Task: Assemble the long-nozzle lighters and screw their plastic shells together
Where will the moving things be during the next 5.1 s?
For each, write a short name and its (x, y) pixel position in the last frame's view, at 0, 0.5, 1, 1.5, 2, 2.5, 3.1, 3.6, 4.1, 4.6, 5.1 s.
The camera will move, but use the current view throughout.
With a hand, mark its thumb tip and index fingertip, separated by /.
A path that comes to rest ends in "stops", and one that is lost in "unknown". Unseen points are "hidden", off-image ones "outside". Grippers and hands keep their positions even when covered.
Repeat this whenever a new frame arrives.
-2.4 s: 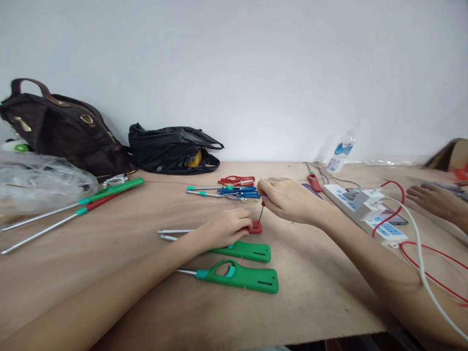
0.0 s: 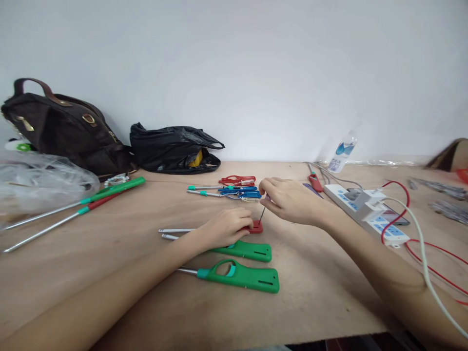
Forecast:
small red-handled screwdriver: (264, 207) (265, 210) (264, 209) (263, 210) (263, 212) (264, 208) (261, 208) (262, 208) (272, 192) hidden hidden
red long-nozzle lighter: (254, 228) (254, 227) (254, 227) (254, 227) (254, 227) (254, 227) (254, 227) (254, 227) (234, 227) stops
green long-nozzle lighter: (239, 251) (239, 251) (239, 251) (239, 251) (239, 251) (239, 251) (239, 251) (239, 251) (256, 252) (237, 248) (239, 246)
green long-nozzle lighter: (237, 275) (237, 275) (237, 275) (237, 275) (237, 275) (237, 275) (237, 275) (237, 275) (250, 278) (251, 269) (242, 269)
left hand: (249, 231)/(250, 233) (249, 230)/(252, 232) (249, 231)/(250, 233) (249, 230)/(250, 232) (249, 232)/(251, 232) (249, 231)/(251, 233) (249, 231)/(251, 233) (249, 230)/(250, 234) (263, 319)/(270, 240) (282, 291)/(273, 238) (244, 224)/(248, 210)
right hand: (263, 197)/(265, 198) (266, 206)/(264, 206) (265, 203)/(268, 204) (262, 201)/(267, 201) (258, 200)/(262, 202) (263, 203)/(268, 204) (260, 204)/(264, 203) (256, 202)/(265, 203) (280, 194)/(278, 192) (262, 197)/(257, 197) (262, 199)/(259, 202)

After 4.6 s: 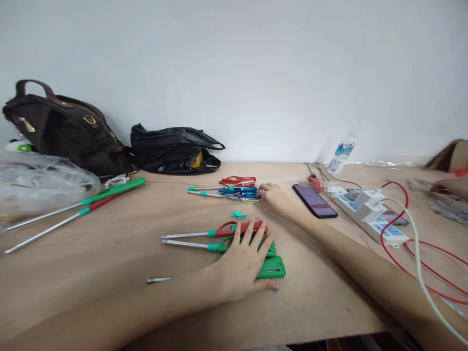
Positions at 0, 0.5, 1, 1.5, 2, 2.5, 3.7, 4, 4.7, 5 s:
blue lighter shell half: (245, 196) (245, 196) (244, 209) (241, 208) (246, 209) (246, 209) (242, 211) stops
metal nozzle with wired lighter mechanism: (215, 196) (215, 196) (218, 209) (224, 197) (224, 186) (226, 201) (225, 208) stops
left hand: (283, 291)/(274, 239) (245, 224)/(248, 210) (208, 210)/(214, 210) (215, 196)/(218, 199) (216, 188)/(219, 191) (224, 200)/(223, 202) (222, 208)/(220, 209) stops
right hand: (263, 197)/(258, 197) (263, 200)/(259, 202) (269, 213)/(264, 215) (253, 217)/(255, 215) (259, 194)/(257, 192) (256, 199)/(257, 198) (257, 211)/(256, 212) stops

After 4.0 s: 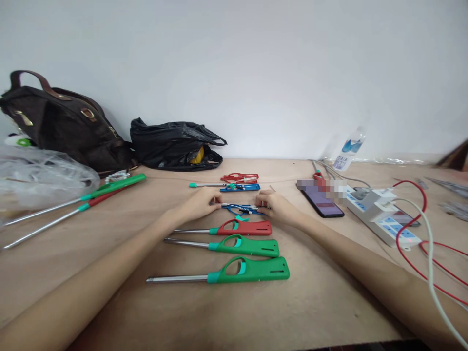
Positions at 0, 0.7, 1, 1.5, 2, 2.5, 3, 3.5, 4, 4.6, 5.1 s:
metal nozzle with wired lighter mechanism: (226, 205) (228, 206) (227, 205) (227, 206) (226, 206) (186, 206) (191, 206) stops
left hand: (222, 205)/(221, 207) (220, 206)/(224, 208) (223, 204)/(222, 208) (223, 206)/(220, 207) (223, 205)/(221, 209) (226, 205)/(231, 204) (231, 204)/(236, 207) (232, 204)/(238, 207) stops
right hand: (260, 209)/(260, 211) (260, 209)/(260, 210) (259, 209)/(259, 211) (260, 208)/(258, 208) (253, 212)/(252, 211) (255, 211)/(252, 212) (253, 207)/(252, 209) (253, 208)/(248, 208) stops

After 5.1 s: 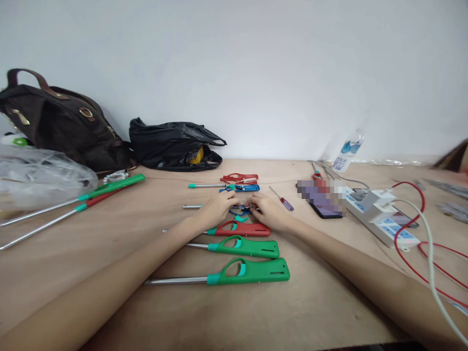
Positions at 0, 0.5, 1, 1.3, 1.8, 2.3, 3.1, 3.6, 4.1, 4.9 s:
teal plastic trigger: (240, 218) (240, 218) (240, 218) (240, 218) (240, 218) (237, 208) (237, 206) (239, 207) stops
left hand: (231, 204)/(239, 209) (231, 204)/(241, 207) (230, 204)/(237, 210) (230, 204)/(235, 209) (234, 214)/(243, 220) (233, 210)/(237, 211) (236, 206)/(235, 208) (242, 210)/(242, 210) (238, 205)/(241, 208) (237, 205)/(242, 207)

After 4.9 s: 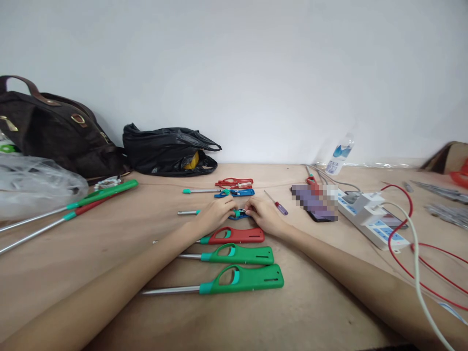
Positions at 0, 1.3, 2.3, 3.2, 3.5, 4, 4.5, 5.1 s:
blue lighter shell half: (238, 214) (238, 215) (239, 214) (238, 213) (238, 213) (238, 214) (238, 214) (245, 222)
teal plastic trigger: (238, 213) (238, 212) (237, 210) (237, 211) (236, 210) (237, 210) (237, 212) (238, 223)
left hand: (232, 210)/(237, 213) (234, 212)/(235, 214) (232, 211)/(236, 211) (229, 209)/(236, 211) (228, 207)/(236, 209) (227, 208)/(234, 213) (233, 212)/(234, 214) (229, 219)/(235, 224)
right hand: (248, 212)/(247, 212) (249, 210)/(248, 212) (248, 208)/(245, 212) (247, 210)/(245, 213) (247, 211)/(246, 213) (247, 212)/(246, 213) (248, 214)/(247, 218) (254, 223)/(250, 229)

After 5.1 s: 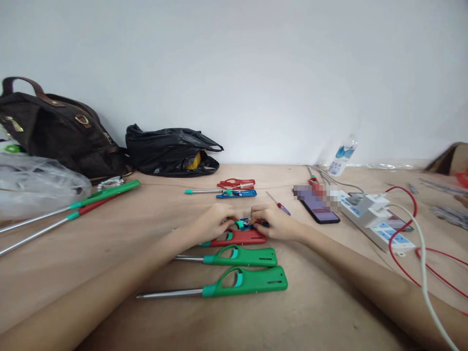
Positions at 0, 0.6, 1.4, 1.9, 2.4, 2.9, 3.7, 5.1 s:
blue lighter shell half: (238, 194) (238, 194) (238, 194) (234, 193) (236, 188) (253, 211) (243, 222) (247, 224)
left hand: (231, 220)/(237, 225) (223, 219)/(226, 222) (219, 225)/(218, 230) (219, 225)/(218, 231) (219, 225)/(218, 230) (219, 225)/(220, 227) (218, 226)/(225, 222) (223, 223)/(220, 228)
right hand: (256, 224)/(253, 230) (247, 226)/(237, 221) (245, 216)/(237, 214) (248, 192)/(247, 196) (245, 190)/(247, 189) (259, 214)/(258, 209) (248, 225)/(243, 219) (265, 204)/(270, 205)

